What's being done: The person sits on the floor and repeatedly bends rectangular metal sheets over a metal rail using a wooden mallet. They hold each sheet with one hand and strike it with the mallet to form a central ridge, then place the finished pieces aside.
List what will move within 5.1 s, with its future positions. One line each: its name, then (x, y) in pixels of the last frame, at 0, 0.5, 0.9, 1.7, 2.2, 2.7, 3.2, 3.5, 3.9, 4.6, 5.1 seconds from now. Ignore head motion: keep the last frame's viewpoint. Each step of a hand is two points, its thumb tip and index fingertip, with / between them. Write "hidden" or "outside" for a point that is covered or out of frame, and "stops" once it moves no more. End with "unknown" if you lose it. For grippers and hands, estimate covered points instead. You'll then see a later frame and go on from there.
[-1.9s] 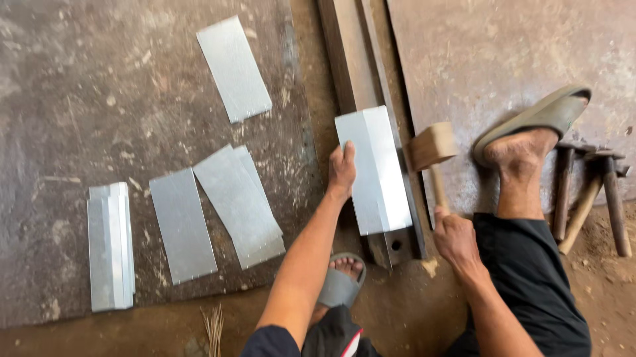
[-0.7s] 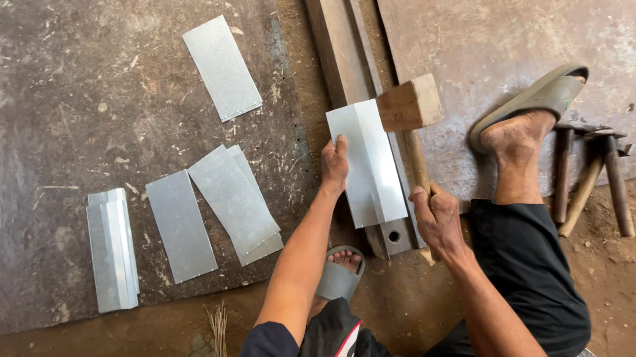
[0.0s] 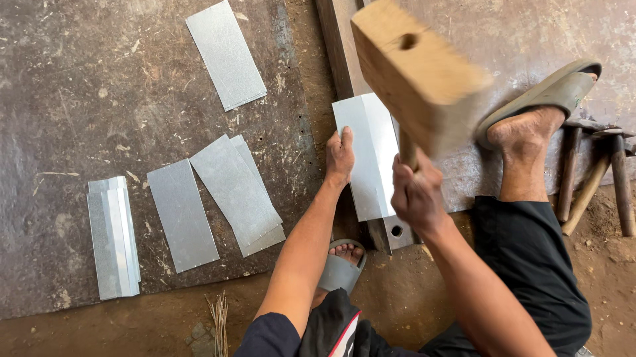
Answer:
wooden mallet: (415, 89) (385, 110) (387, 153) (407, 199) (408, 148) (463, 147) (479, 190) (479, 190) (478, 190) (451, 230) (419, 230)
creased metal sheets: (369, 157) (369, 160) (370, 160) (370, 158) (370, 161) (372, 162) (370, 171) (354, 163) (352, 160) (348, 164) (347, 164)
left hand: (347, 125)/(358, 129) (348, 125)/(353, 122) (349, 126)/(356, 125) (351, 132)/(354, 134) (347, 128)/(356, 134) (346, 127)/(355, 129) (347, 147)/(346, 147) (358, 168)/(335, 161) (355, 170)/(329, 159) (353, 175)/(324, 165) (351, 173)/(323, 164)
right hand: (400, 161)/(398, 170) (402, 180)/(405, 196) (408, 216)/(418, 233) (426, 263)/(432, 270) (412, 208)/(415, 216) (449, 202)/(443, 226) (404, 220)/(401, 213) (390, 212)/(391, 200) (452, 230)/(467, 232) (442, 288)/(439, 308) (431, 294)/(429, 300)

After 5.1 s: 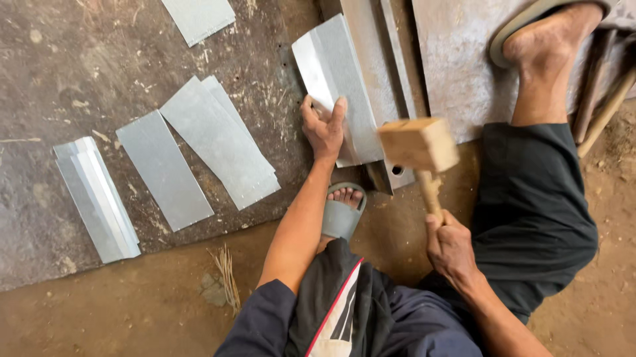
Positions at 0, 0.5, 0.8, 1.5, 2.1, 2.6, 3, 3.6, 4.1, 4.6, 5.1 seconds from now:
wooden mallet: (420, 156) (415, 94) (408, 81) (392, 47) (388, 45) (412, 5) outside (439, 93) (437, 151) (457, 128) (487, 156)
creased metal sheets: (338, 91) (344, 101) (344, 102) (338, 102) (336, 101) (337, 100) (339, 102) (341, 100) (342, 100) (341, 109) (323, 187)
left hand: (343, 102)/(312, 95) (347, 108)/(317, 98) (327, 75)/(316, 77) (330, 63)/(314, 82) (327, 65)/(310, 85) (327, 65)/(312, 85) (329, 63)/(312, 85) (332, 66)/(315, 79) (331, 66)/(314, 85) (328, 68)/(315, 77) (393, 202)/(410, 159)
right hand: (433, 219)/(430, 225) (398, 157)/(409, 180) (380, 146)/(398, 164) (411, 100)/(407, 132) (405, 99)/(405, 132) (414, 95)/(408, 126) (417, 90)/(412, 121) (419, 162)/(422, 181) (423, 201)/(428, 220) (439, 188)/(438, 204) (425, 206)/(420, 201)

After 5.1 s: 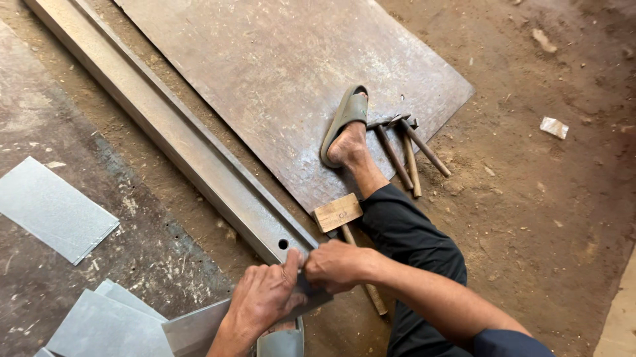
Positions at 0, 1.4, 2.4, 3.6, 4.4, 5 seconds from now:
wooden mallet: (344, 226) (342, 220) (303, 246) (266, 131) (275, 191) (295, 218)
creased metal sheets: (238, 315) (223, 231) stops
left hand: (301, 295)/(293, 256) (228, 240)/(211, 243) (228, 236)/(211, 239) (226, 236)/(208, 239) (230, 235)/(217, 237) (228, 238)/(212, 237)
right hand: (327, 284)/(323, 282) (347, 252)/(359, 258) (334, 285)/(347, 301) (261, 203)/(267, 225) (293, 236)/(302, 245) (328, 265)/(336, 279)

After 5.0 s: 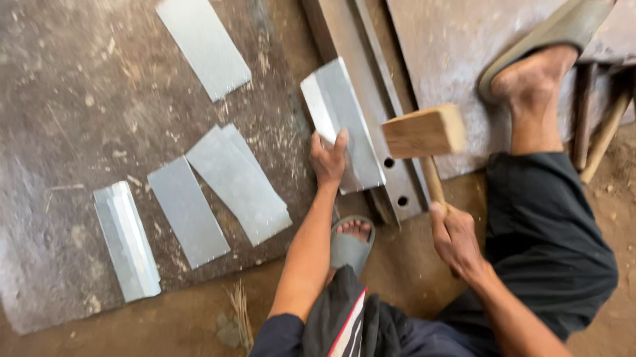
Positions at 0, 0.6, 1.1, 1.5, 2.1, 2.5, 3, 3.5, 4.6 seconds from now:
wooden mallet: (424, 143) (459, 165) (459, 165) (459, 165) (460, 158) (528, 241) (400, 129) (476, 181) (405, 111)
creased metal sheets: (344, 126) (335, 145) (373, 142) (349, 119) (338, 119) (338, 120) (337, 119) (339, 117) (347, 131)
left hand: (343, 134)/(326, 126) (330, 135)/(356, 130) (373, 175)/(366, 157) (368, 172)/(364, 166) (355, 162)/(347, 151) (355, 161)/(347, 149) (356, 161)/(347, 144) (356, 159)/(348, 147) (360, 139)/(333, 91)
right hand: (435, 208)/(436, 226) (422, 189)/(416, 181) (395, 180)/(392, 178) (388, 174)/(393, 178) (457, 207)/(453, 226) (454, 256)/(445, 259) (429, 189)/(426, 210) (442, 234)/(440, 251) (387, 181)/(403, 196)

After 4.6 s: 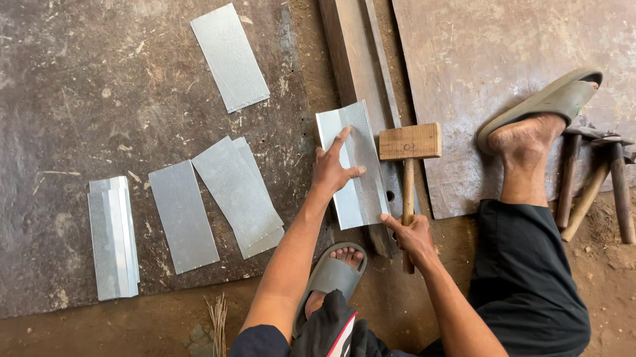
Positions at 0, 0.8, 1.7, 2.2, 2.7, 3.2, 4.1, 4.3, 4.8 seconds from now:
wooden mallet: (409, 156) (414, 127) (494, 143) (415, 180) (543, 93) (468, 109) (480, 144) (416, 185) (475, 230)
right hand: (384, 217)/(397, 232) (422, 184)/(420, 212) (434, 224)/(433, 242) (430, 250)/(428, 265) (457, 197)/(433, 210) (420, 184)/(416, 204) (443, 229)/(427, 252) (417, 254)/(422, 279) (436, 294)/(432, 313)

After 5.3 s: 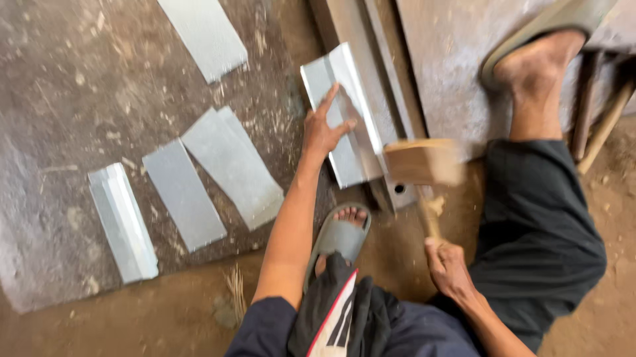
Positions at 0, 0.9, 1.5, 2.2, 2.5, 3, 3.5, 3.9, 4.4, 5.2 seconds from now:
wooden mallet: (422, 173) (554, 62) (422, 41) (450, 105) (473, 157) (466, 145) stops
creased metal sheets: (343, 116) (345, 115) (345, 115) (344, 115) (343, 116) (343, 118) (378, 176) (384, 126) (367, 105) (337, 105)
left hand: (356, 125)/(336, 82) (355, 122)/(334, 79) (353, 121)/(334, 76) (354, 122)/(334, 77) (354, 125)/(333, 82) (338, 121)/(323, 118) (371, 165)/(381, 161) (367, 153)/(335, 121) (372, 169)/(366, 152) (355, 148)/(342, 129)
right hand: (432, 236)/(437, 255) (474, 167)/(454, 179) (421, 134)/(414, 157) (434, 184)/(425, 210) (445, 220)/(434, 246) (457, 204)/(450, 230) (402, 179)/(415, 178) (404, 158)/(407, 163) (377, 150)/(379, 152) (451, 201)/(447, 218)

